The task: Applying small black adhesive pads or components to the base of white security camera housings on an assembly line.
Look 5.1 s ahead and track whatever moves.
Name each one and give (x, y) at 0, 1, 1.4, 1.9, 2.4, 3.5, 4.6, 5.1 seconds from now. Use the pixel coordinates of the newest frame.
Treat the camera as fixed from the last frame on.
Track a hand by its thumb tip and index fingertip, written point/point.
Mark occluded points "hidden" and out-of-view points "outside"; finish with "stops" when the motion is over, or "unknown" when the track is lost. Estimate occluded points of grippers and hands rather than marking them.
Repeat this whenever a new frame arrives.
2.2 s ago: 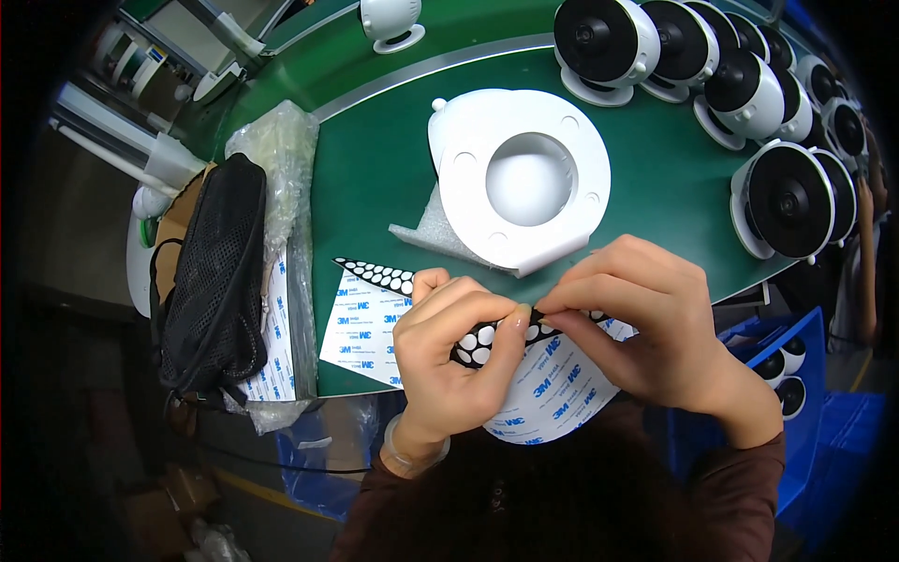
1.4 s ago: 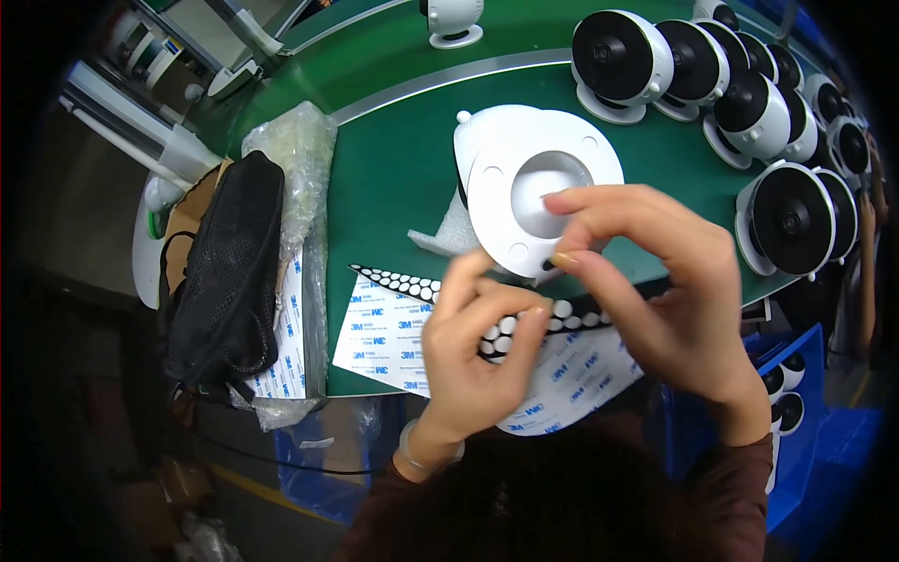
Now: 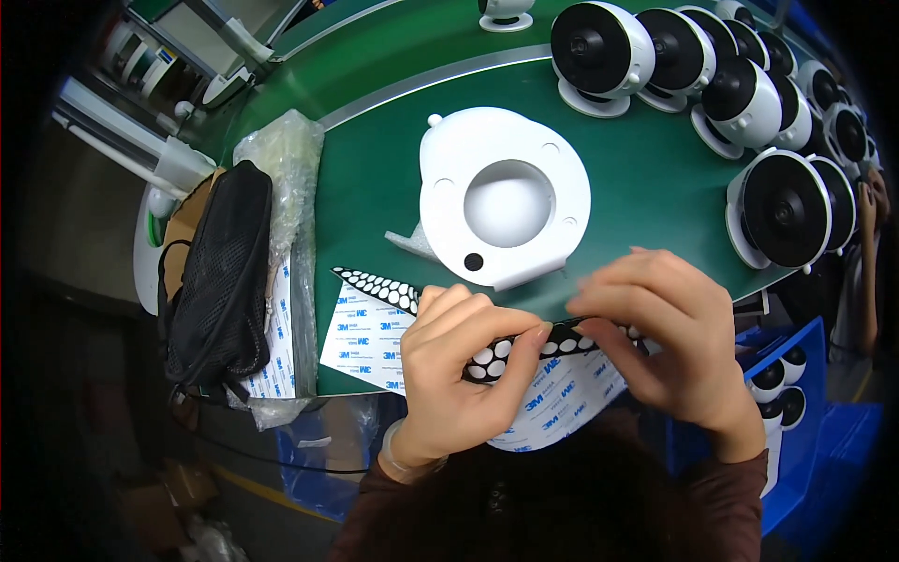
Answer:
3M sheet of black adhesive pads: (556, 382) (545, 376) (543, 380) (545, 365) (555, 348) (542, 380) (561, 388) (537, 370)
left hand: (535, 332)/(534, 330) (520, 314)/(513, 330) (522, 312)/(514, 330) (509, 314)/(504, 317) (518, 307)/(515, 298) (480, 355)/(477, 345) (549, 320)/(540, 325) (516, 317)/(510, 317)
right hand: (596, 319)/(593, 308) (567, 328)/(557, 316) (565, 326)/(555, 316) (587, 296)/(596, 285) (593, 225)/(596, 222) (639, 279)/(625, 241) (596, 313)/(602, 306) (560, 313)/(558, 300)

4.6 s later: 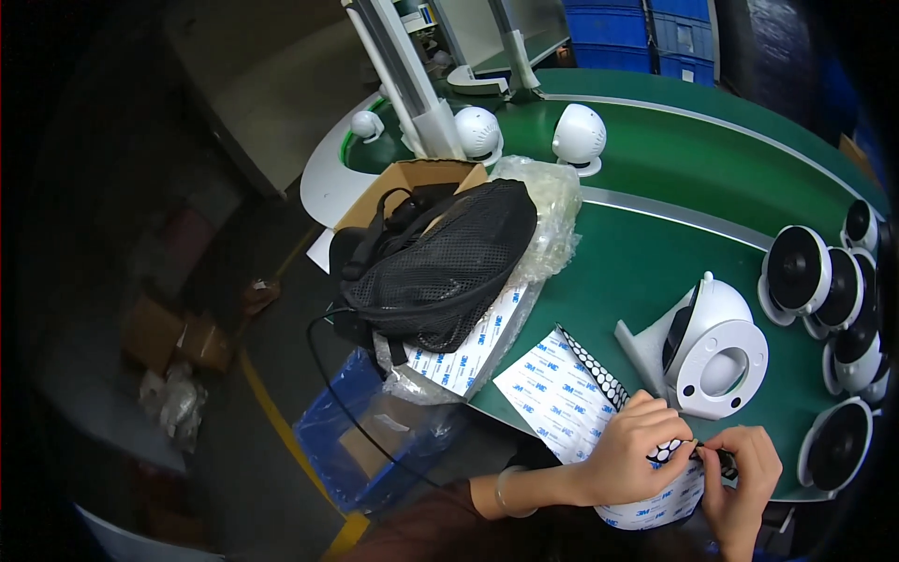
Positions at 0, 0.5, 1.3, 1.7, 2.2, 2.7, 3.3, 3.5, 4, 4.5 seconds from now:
3M sheet of black adhesive pads: (663, 492) (667, 470) (672, 458) (685, 453) (683, 455) (667, 480) (666, 480) (665, 479) (674, 457) (680, 451)
small black round pad: hidden hidden hidden hidden hidden hidden hidden (685, 437) (701, 390) (712, 341)
left hand: (687, 443)/(683, 443) (672, 429)/(673, 427) (655, 422)/(657, 414) (673, 424)/(679, 413) (665, 426)/(673, 416) (662, 448)/(672, 435) (656, 443)/(669, 434) (659, 439)/(670, 432) (666, 415)/(670, 407) (681, 414)/(681, 408)
right hand: (710, 454)/(720, 450) (697, 441)/(709, 431) (749, 415)/(756, 407) (767, 356)/(765, 356) (778, 353)/(796, 324) (694, 459)/(698, 443) (701, 453)/(712, 439) (697, 450)/(709, 437) (737, 412)/(744, 404) (729, 343)/(735, 341)

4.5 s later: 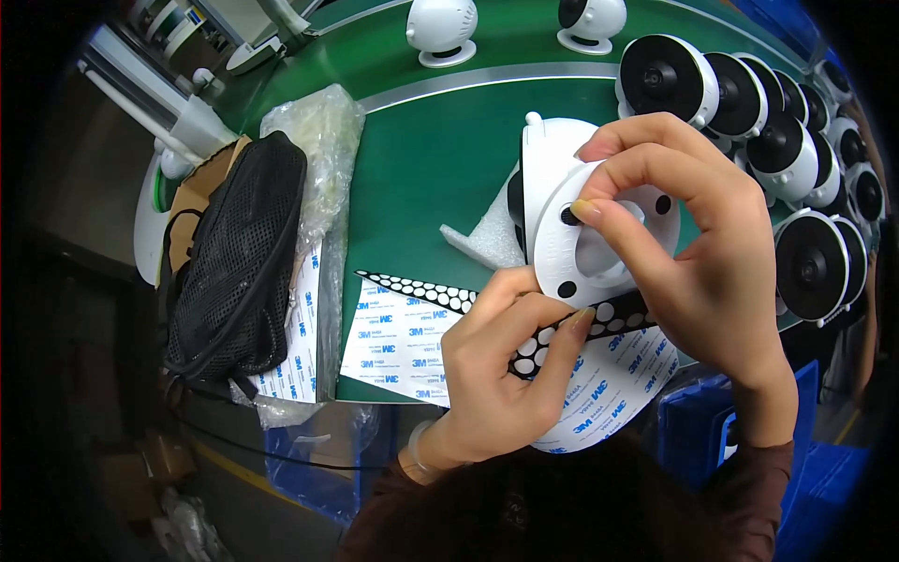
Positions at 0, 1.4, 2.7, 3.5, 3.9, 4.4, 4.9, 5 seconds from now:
white camera housing with black face: (583, 211) (423, 36) outside stops
white camera housing with black face: (441, 28) (441, 28) (594, 217) (584, 232) stops
3M sheet of black adhesive pads: (597, 372) (556, 379) (601, 383) (601, 386) (597, 415) (613, 427) stops
left hand: (575, 323)/(571, 316) (505, 364)/(500, 360) (567, 344)/(560, 334) (551, 351)/(541, 344) (550, 378)/(546, 365) (592, 379)/(594, 380) stops
right hand: (599, 207)/(609, 201) (469, 62)/(449, 66) (594, 212)/(603, 137) (603, 260)/(598, 142) (656, 379)/(655, 325) (644, 371)/(647, 362) (634, 375)/(639, 364) (634, 375)/(638, 364)

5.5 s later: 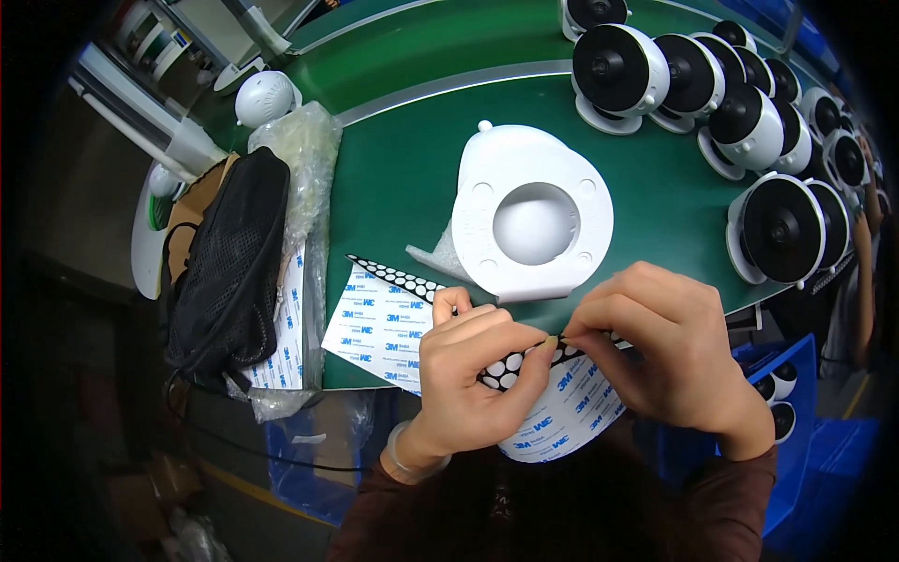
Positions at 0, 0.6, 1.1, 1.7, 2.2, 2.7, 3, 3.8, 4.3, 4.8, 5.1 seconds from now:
3M sheet of black adhesive pads: (565, 399) (544, 379) (537, 388) (560, 409) (563, 408) (559, 408) (558, 410) (545, 378) (554, 368) (548, 369) (545, 393)
small black round pad: (560, 339) (504, 272) (502, 272) (486, 270) stops
left hand: (539, 348)/(539, 349) (526, 319)/(531, 305) (529, 323)/(533, 300) (532, 368)/(530, 355) (539, 353)/(540, 348) (531, 347)/(531, 347) (529, 345)/(529, 344) (505, 336)/(505, 329) (521, 321)/(521, 311) (521, 322)/(519, 309) (495, 356)/(493, 342)
right hand: (586, 340)/(587, 329) (534, 262)/(534, 252) (530, 262)/(535, 259) (598, 364)/(586, 341) (593, 348)/(592, 336) (591, 353)/(587, 329) (584, 349)/(584, 334) (624, 315)/(627, 306) (606, 263)/(610, 254) (609, 263)/(615, 259) (644, 301)/(636, 272)

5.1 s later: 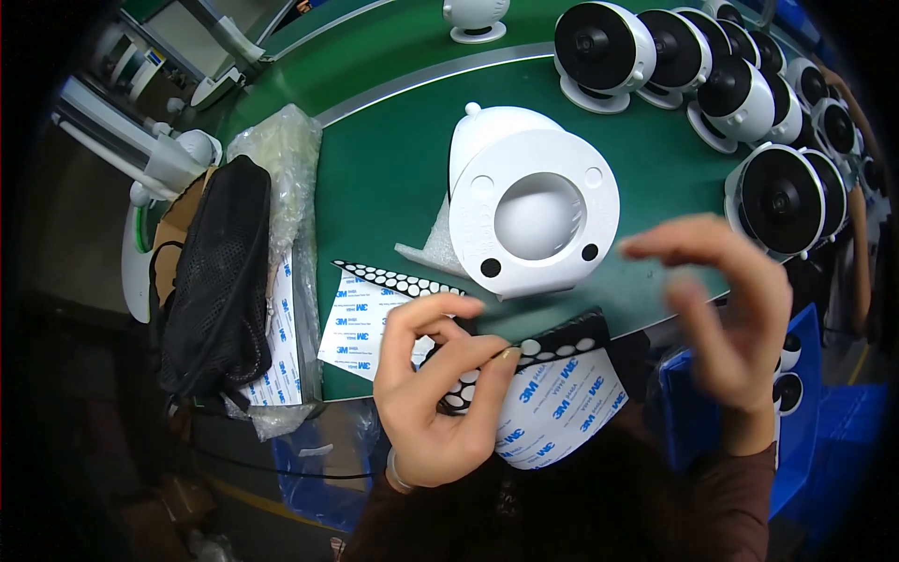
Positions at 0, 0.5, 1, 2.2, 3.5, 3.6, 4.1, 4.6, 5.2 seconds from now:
3M sheet of black adhesive pads: (553, 388) (579, 405) (588, 400) (549, 364) (574, 403) (573, 404) (585, 409) (550, 376) (547, 362)
small black round pad: hidden hidden hidden (621, 184) (583, 182) stops
small black round pad: hidden hidden hidden hidden hidden hidden (579, 341) (597, 232) (489, 193)
left hand: (497, 353)/(495, 338) (545, 352)/(551, 341) (548, 341)/(554, 334) (490, 314)/(489, 308) (536, 363)/(535, 349) (538, 359)/(538, 348) (551, 350)/(555, 348) (502, 324)/(497, 315) (503, 296)/(500, 295)
right hand: (649, 283)/(639, 254) (607, 341)/(608, 330) (604, 332)/(611, 322) (634, 186)/(637, 179) (603, 357)/(585, 331) (596, 353)/(580, 331) (606, 339)/(604, 328) (615, 232)/(620, 213) (522, 178)/(528, 172)

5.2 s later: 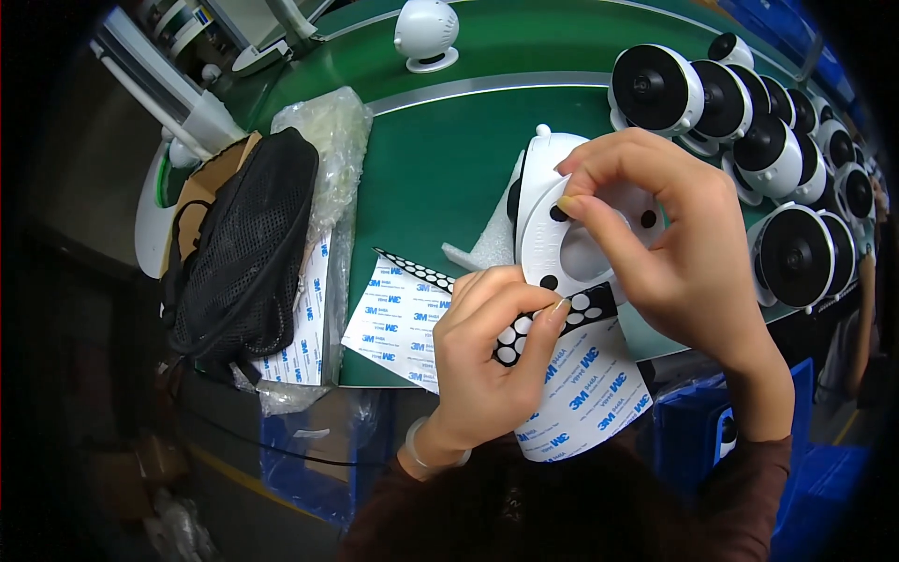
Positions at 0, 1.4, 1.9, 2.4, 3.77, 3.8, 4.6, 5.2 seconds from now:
white camera housing with black face: (579, 218) (367, 59) (513, 29) stops
white camera housing with black face: (426, 32) (426, 32) (426, 32) outside (580, 236) (583, 236) (570, 235) (570, 235)
3M sheet of black adhesive pads: (579, 377) (521, 374) (523, 375) (528, 383) (562, 393) (566, 392) (520, 393) (598, 432)
left hand: (547, 309)/(544, 308) (496, 348)/(496, 344) (508, 357)/(508, 353) (507, 354)/(513, 346) (528, 342)/(527, 335) (536, 335)/(535, 328) (477, 327)/(473, 332) (592, 383)/(593, 372)
right hand: (591, 204)/(597, 199) (398, 66)/(397, 63) (486, 63)/(458, 49) (538, 35)/outside (531, 164)/(553, 163) (534, 163)/(556, 166) (608, 183)/(600, 127) (633, 376)/(632, 356)

